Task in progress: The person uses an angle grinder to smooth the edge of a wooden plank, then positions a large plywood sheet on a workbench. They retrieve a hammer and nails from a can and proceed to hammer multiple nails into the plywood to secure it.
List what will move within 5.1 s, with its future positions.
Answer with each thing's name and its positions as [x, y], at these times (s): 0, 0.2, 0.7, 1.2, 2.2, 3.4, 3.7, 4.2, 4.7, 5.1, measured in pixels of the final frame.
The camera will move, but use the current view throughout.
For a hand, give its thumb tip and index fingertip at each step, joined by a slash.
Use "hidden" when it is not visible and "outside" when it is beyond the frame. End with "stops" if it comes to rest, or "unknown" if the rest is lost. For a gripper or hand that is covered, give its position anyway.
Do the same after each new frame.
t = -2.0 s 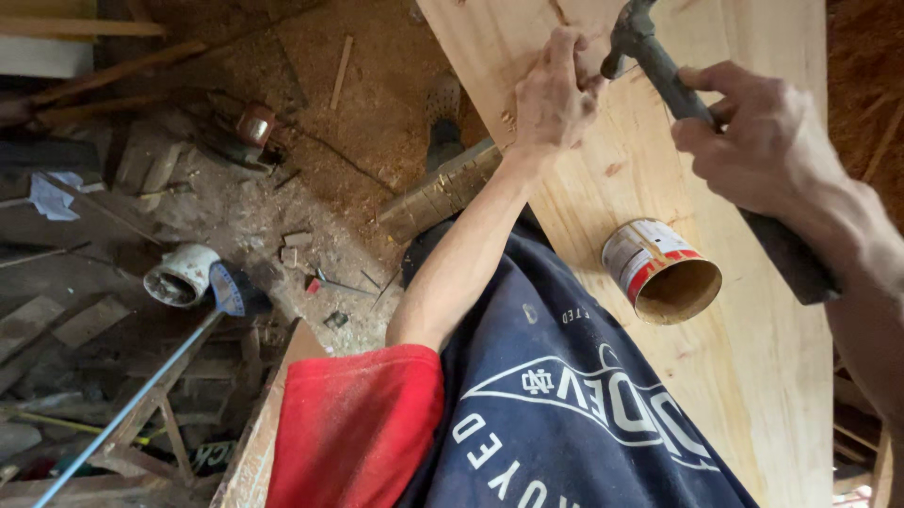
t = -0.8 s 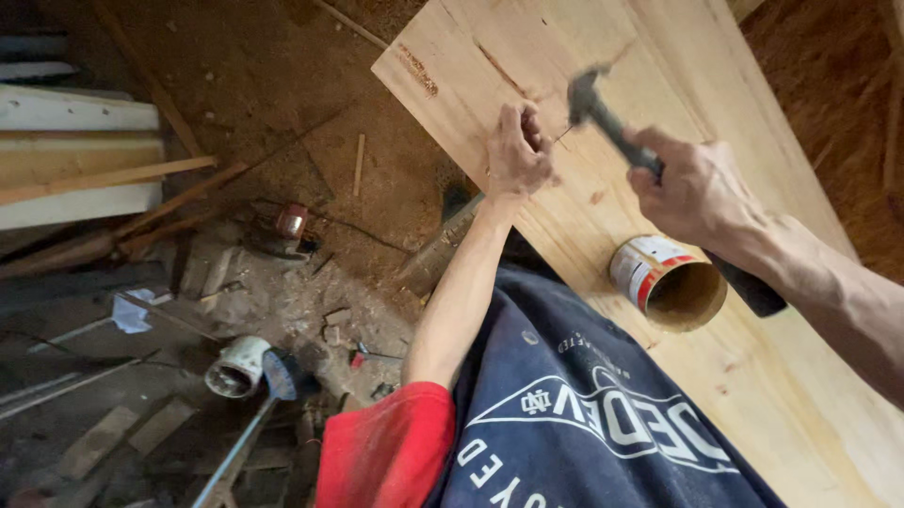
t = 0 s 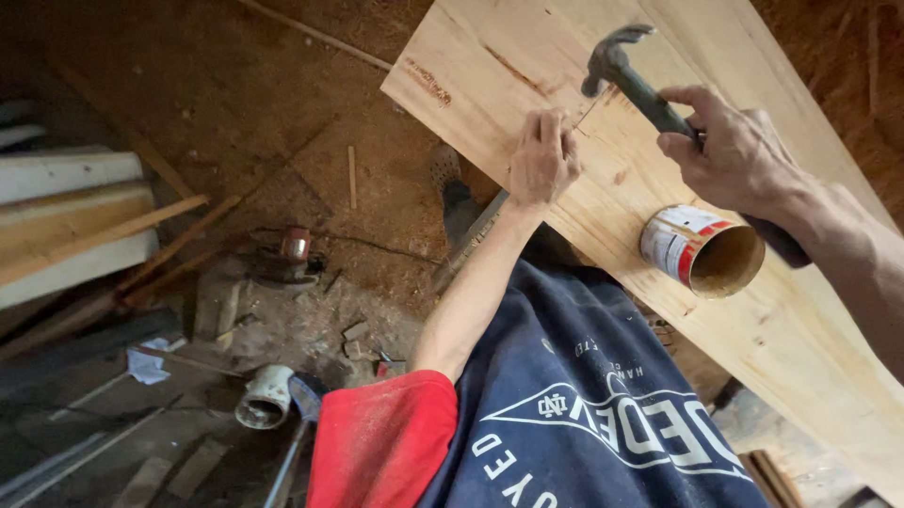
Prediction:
claw hammer with black handle: [681, 133] [681, 93] [649, 45] [634, 37] [729, 161] stops
left hand: [565, 129]/[564, 113] [563, 129]/[560, 109] [558, 123]/[554, 106] [557, 129]/[552, 106] [566, 121]/[554, 109] [642, 362]/[627, 351] [639, 366]/[630, 350] [649, 406]/[643, 390] [747, 480]/[739, 468] outside
right hand: [666, 135]/[670, 88] [687, 116]/[679, 80] [675, 38]/[664, 28] [665, 13]/[650, 4] [791, 194]/[791, 183] [635, 416]/[633, 408] [635, 469]/[633, 461] [600, 505]/[597, 500] outside outside

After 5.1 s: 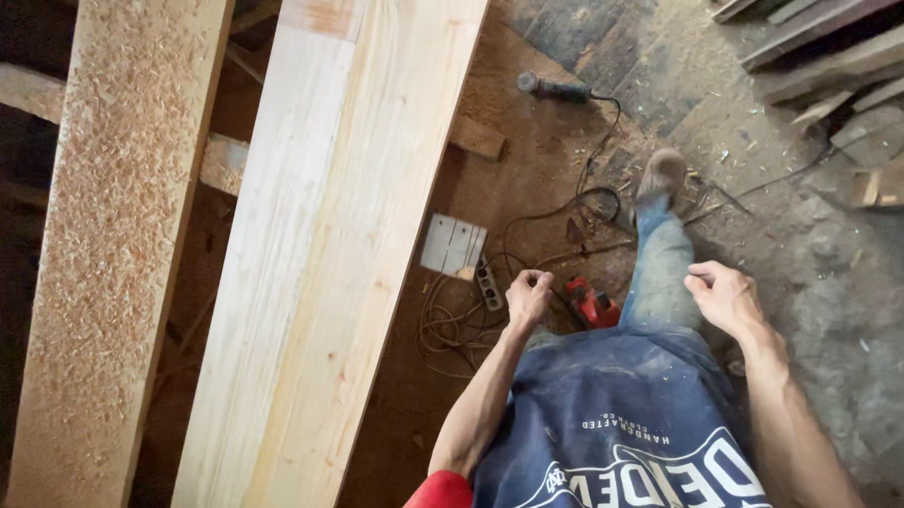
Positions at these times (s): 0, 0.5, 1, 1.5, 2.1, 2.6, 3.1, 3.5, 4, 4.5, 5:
long thick steel nail: hidden hidden hidden [470, 78] [493, 60] [575, 19] [568, 236] [640, 338] [610, 460] outside outside
thin wooden stick: hidden hidden hidden [471, 75] [489, 58] [566, 18] [519, 182] [484, 358] [425, 438] outside outside
left hand: [548, 273]/[545, 279] [598, 80]/[594, 93] [551, 16]/[543, 28] [489, 80]/[485, 86] [512, 76]/[512, 85] [584, 11]/[591, 20] [557, 233]/[560, 233] [628, 338]/[626, 330] [592, 450]/[592, 449] outside outside
right hand: [688, 279]/[691, 267] outside [553, 28]/[550, 31] [489, 85]/[487, 82] [506, 64]/[508, 66] [599, 9]/[599, 11] [531, 151]/[528, 155] [483, 321]/[482, 323] [419, 419]/[424, 409] outside outside

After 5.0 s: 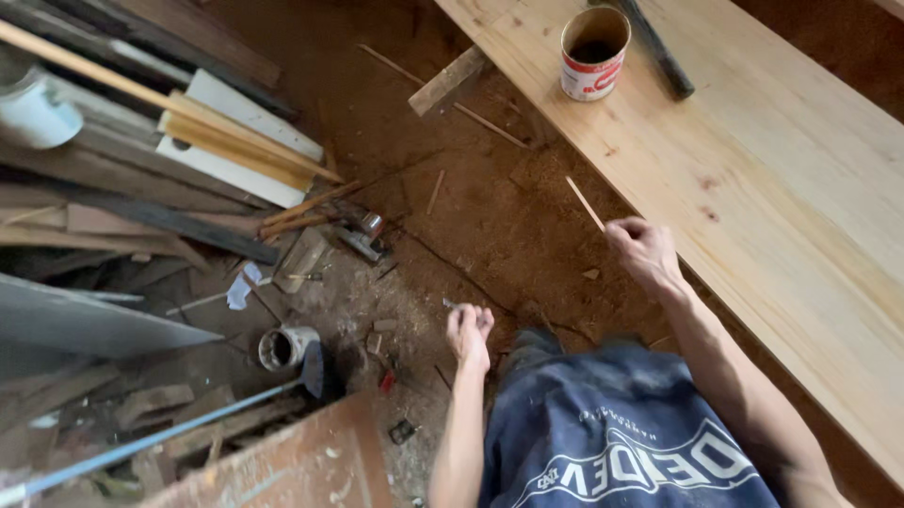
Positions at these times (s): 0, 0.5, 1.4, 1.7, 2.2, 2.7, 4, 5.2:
claw hammer with black handle: [650, 40] [650, 40] [650, 40] [643, 17] outside outside outside outside
red and white tin can of nails: [593, 54] [601, 53] outside outside stops
long thick steel nail: [455, 306] [460, 113] outside outside outside outside outside outside
left hand: [471, 307]/[472, 307] [467, 116]/[468, 119] outside outside outside outside outside outside
right hand: [611, 228]/[609, 232] [543, 54]/[555, 38] outside [625, 26]/[644, 9] outside outside outside outside

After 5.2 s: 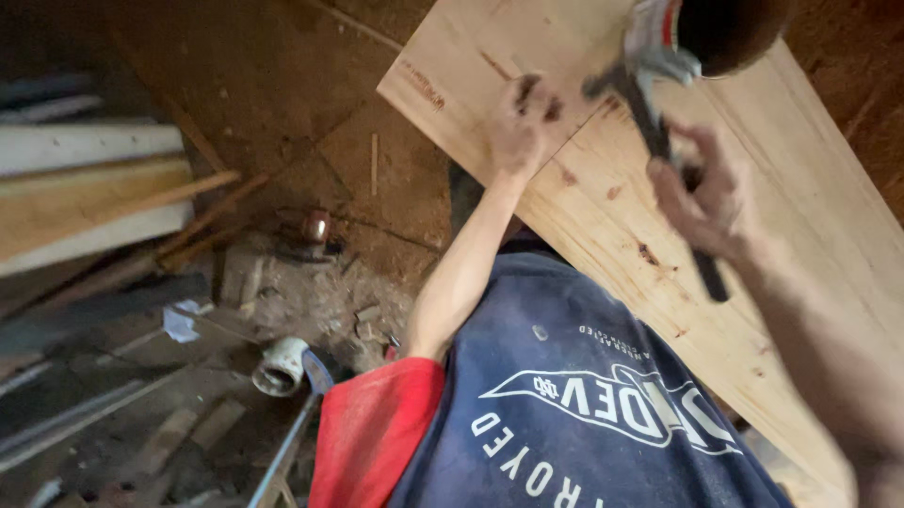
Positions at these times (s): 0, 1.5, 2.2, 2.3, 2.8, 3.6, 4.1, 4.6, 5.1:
claw hammer with black handle: [664, 162] [811, 289] [811, 289] [811, 289] [811, 289] [811, 289] [787, 318] [759, 324] [697, 317]
red and white tin can of nails: [703, 34] [703, 34] [758, 115] [747, 114] [766, 129] [743, 165] stops
long thick steel nail: [525, 93] [691, 240] [720, 224] [720, 224] [681, 195] [628, 156] [704, 241] [668, 193] [668, 193]
left hand: [548, 89]/[552, 84] [691, 249]/[692, 239] [758, 164]/[741, 116] [755, 149]/[728, 109] [746, 155]/[743, 120] [619, 176]/[622, 154] [678, 254]/[691, 235] [654, 242]/[650, 236] [659, 234]/[656, 223]
right hand: [658, 168]/[671, 128] [731, 139]/[742, 132] [735, 115]/[736, 111] [734, 119]/[738, 114] [791, 163]/[797, 164] [724, 243]/[727, 235] [727, 302]/[746, 293] [710, 329]/[715, 319] [661, 318]/[667, 310]

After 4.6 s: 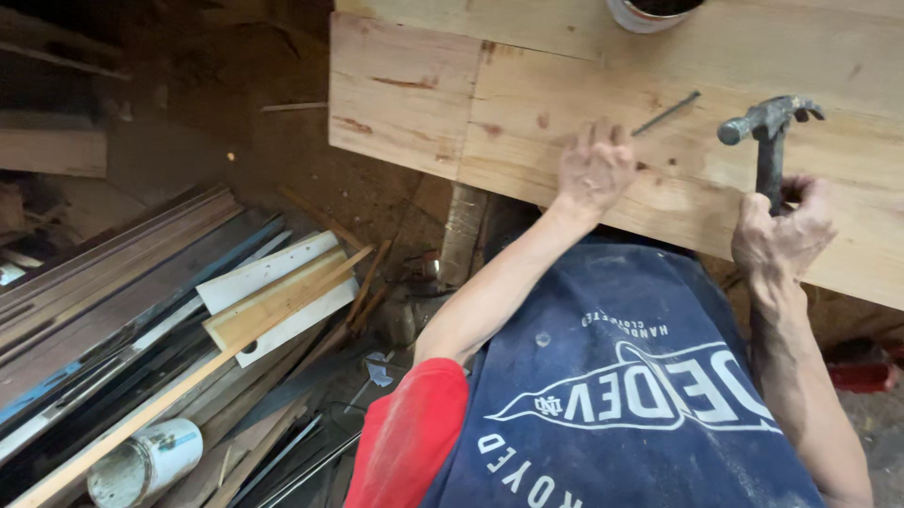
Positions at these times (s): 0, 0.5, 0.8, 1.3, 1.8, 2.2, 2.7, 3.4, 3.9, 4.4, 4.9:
claw hammer with black handle: [770, 176] [628, 200] [521, 208] [502, 214] [500, 202] [490, 167] [470, 149] [471, 134] [474, 121] [467, 122] [427, 112]
small thin nail: hidden hidden [475, 86] [478, 52] [488, 52] [487, 52] [492, 53] hidden hidden hidden hidden
left hand: [625, 143]/[618, 138] [594, 133]/[591, 123] [479, 107]/[481, 87] [471, 54]/[477, 52] [481, 55]/[482, 47] [481, 56]/[483, 49] [485, 63]/[483, 47] [480, 60]/[466, 18] [489, 63]/[467, 8] [477, 56]/[461, 8] [467, 45]/[453, 8]
right hand: [769, 212]/[777, 196] [655, 221]/[667, 210] [550, 215]/[557, 190] [512, 216]/[524, 198] [506, 194]/[526, 174] [498, 162]/[516, 146] [493, 147]/[520, 123] [498, 138]/[523, 118] [498, 134]/[524, 117] [497, 133]/[517, 122] [492, 124]/[509, 109]

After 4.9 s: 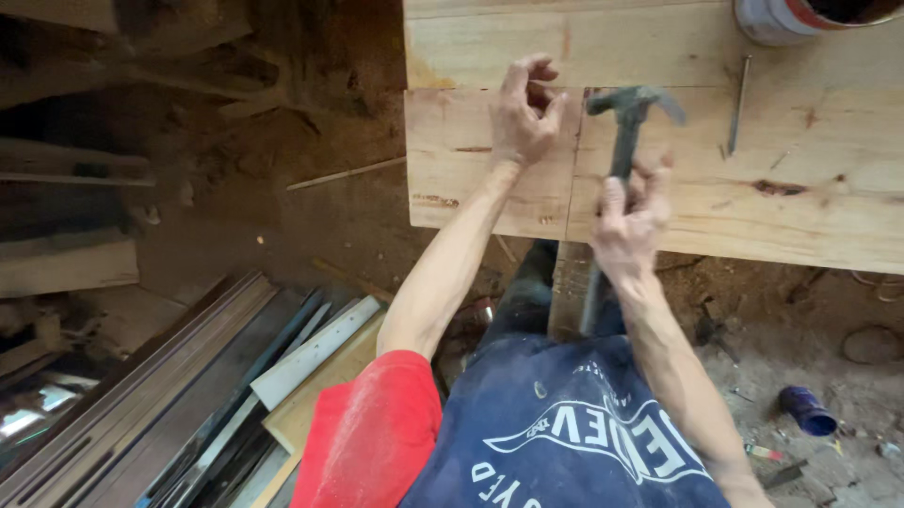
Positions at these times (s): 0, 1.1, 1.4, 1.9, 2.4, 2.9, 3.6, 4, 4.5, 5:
claw hammer with black handle: [616, 190] [678, 214] [715, 253] [788, 278] [745, 269] [703, 260] [716, 218] [746, 219] [726, 240] [702, 243]
long thick steel nail: [739, 104] [739, 104] [739, 104] [753, 98] [613, 64] [642, 89] [642, 108] [626, 103] [553, 66] hidden
left hand: [562, 99]/[544, 65] [557, 92]/[541, 64] [645, 122]/[633, 111] [748, 140]/[736, 117] [616, 85]/[616, 68] [629, 101]/[633, 91] [628, 111]/[634, 104] [614, 105]/[623, 97] [560, 73]/[572, 76] [606, 86]/[610, 78]
right hand: [636, 180]/[653, 160] [663, 216]/[687, 193] [715, 238]/[748, 215] [790, 268]/[825, 256] [745, 260]/[783, 242] [700, 246]/[735, 224] [728, 199]/[750, 176] [747, 192]/[768, 178] [727, 224]/[752, 197] [700, 229]/[723, 211]

